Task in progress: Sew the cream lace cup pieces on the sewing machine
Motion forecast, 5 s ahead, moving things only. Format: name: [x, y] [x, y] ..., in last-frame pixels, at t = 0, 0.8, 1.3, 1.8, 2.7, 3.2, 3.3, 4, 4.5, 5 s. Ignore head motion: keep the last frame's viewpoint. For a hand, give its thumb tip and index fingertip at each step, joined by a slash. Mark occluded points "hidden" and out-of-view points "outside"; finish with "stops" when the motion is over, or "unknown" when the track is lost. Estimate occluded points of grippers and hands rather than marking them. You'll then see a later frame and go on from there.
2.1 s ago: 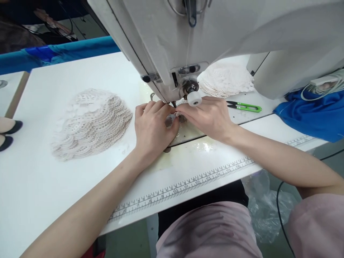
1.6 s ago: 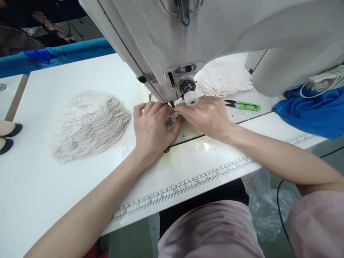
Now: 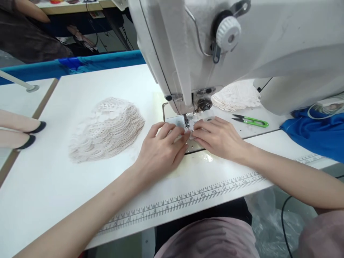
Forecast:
cream lace cup piece: [192, 130] [189, 128] [191, 128] [191, 127] [191, 123] [192, 123] [192, 123] [190, 122] stops
left hand: [186, 144]/[191, 137] [184, 145]/[190, 136] [184, 146]/[191, 136] [185, 145]/[191, 135] [185, 144]/[189, 135] [186, 143]/[189, 133] [185, 142]/[188, 133] [184, 139]/[186, 129] [183, 135]/[185, 124] [181, 135]/[185, 123]
right hand: [197, 135]/[196, 136] [198, 132]/[195, 137] [199, 133]/[194, 138] [199, 133]/[195, 138] [202, 130]/[192, 133] [203, 131]/[193, 135] [202, 131]/[193, 134] [200, 131]/[190, 132] [202, 129]/[189, 128] [203, 126]/[197, 128]

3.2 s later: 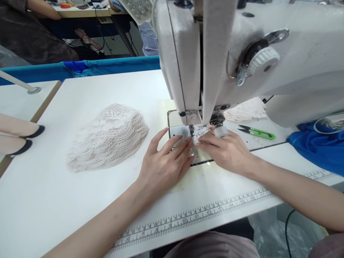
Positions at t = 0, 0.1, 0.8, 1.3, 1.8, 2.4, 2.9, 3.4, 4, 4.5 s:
cream lace cup piece: [199, 133] [199, 134] [197, 132] [196, 131] [198, 130] [196, 163] [191, 171] [193, 170] [192, 170] [188, 169]
left hand: [192, 154]/[196, 144] [192, 153]/[195, 144] [190, 150]/[193, 139] [189, 145]/[192, 134] [188, 146]/[192, 134] [184, 156]/[180, 157] [192, 168]/[190, 143] [182, 150]/[188, 157] [179, 145]/[181, 159] [175, 141]/[172, 157]
right hand: [210, 142]/[199, 145] [210, 142]/[200, 145] [207, 142]/[196, 142] [208, 140]/[196, 138] [210, 136]/[203, 138] [206, 157]/[203, 152] [200, 151]/[201, 148] [203, 146]/[200, 141] [204, 147]/[196, 139] [201, 155]/[199, 153]

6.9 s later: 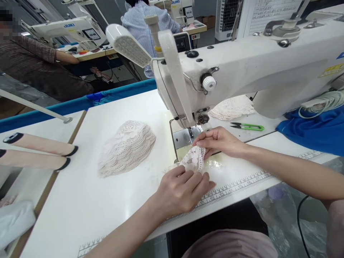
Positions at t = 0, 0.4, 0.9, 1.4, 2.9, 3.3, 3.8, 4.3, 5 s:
cream lace cup piece: [193, 161] [191, 176] [196, 210] [134, 252] hidden hidden hidden hidden hidden
cream lace cup piece: hidden hidden hidden hidden hidden [221, 109] [222, 108] [192, 181] [198, 174]
left hand: [212, 184]/[208, 179] [189, 150]/[191, 146] [184, 227]/[190, 183] unknown
right hand: [196, 145]/[193, 145] [198, 163]/[194, 159] [200, 213]/[187, 211] [161, 235]/[130, 255] [192, 153]/[185, 155] [232, 112]/[231, 110] [229, 112]/[228, 115] [198, 189]/[197, 187] [195, 155]/[195, 155]

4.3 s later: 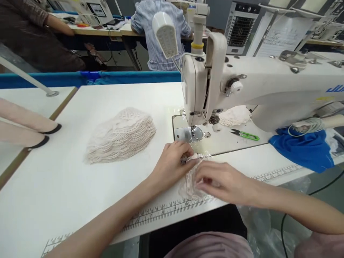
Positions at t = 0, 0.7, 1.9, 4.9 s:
cream lace cup piece: [192, 178] [198, 172] [195, 173] [195, 160]
left hand: [197, 158]/[191, 158] [189, 153]/[186, 154] [192, 157]/[201, 156] unknown
right hand: [199, 185]/[198, 183] [198, 153]/[198, 153] [206, 163]/[208, 169] [196, 146]/[203, 149]

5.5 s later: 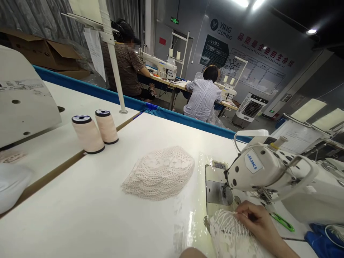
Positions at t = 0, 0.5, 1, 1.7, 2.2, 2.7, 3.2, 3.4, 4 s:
cream lace cup piece: [231, 235] outside [250, 254] outside outside outside outside [244, 257] [248, 242]
right hand: [235, 214]/[237, 218] [241, 216]/[237, 218] [251, 233]/[251, 237] [251, 250]/[252, 251] outside outside [253, 244]/[251, 245] [244, 222]/[241, 224] [243, 206]/[237, 204]

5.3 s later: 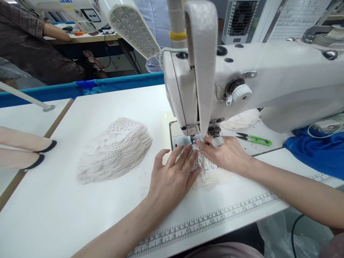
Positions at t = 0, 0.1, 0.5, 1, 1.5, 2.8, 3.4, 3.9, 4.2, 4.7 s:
cream lace cup piece: [206, 169] [206, 169] [206, 169] [207, 166] [198, 159] [199, 150] [197, 155] [198, 150] stops
left hand: [197, 166]/[199, 152] [197, 166]/[199, 152] [198, 166]/[199, 152] [198, 164]/[197, 150] [204, 190]/[200, 176] [196, 167]/[191, 172] [189, 173]/[201, 163] [191, 164]/[199, 154] [191, 158]/[197, 148] [190, 166]/[196, 157]
right hand: [205, 148]/[198, 143] [205, 148]/[198, 143] [203, 148]/[198, 143] [204, 147]/[198, 141] [212, 180]/[213, 173] [207, 159]/[204, 163] [208, 165]/[206, 170] [207, 156]/[203, 160] [207, 150]/[203, 153] [207, 152]/[203, 157]

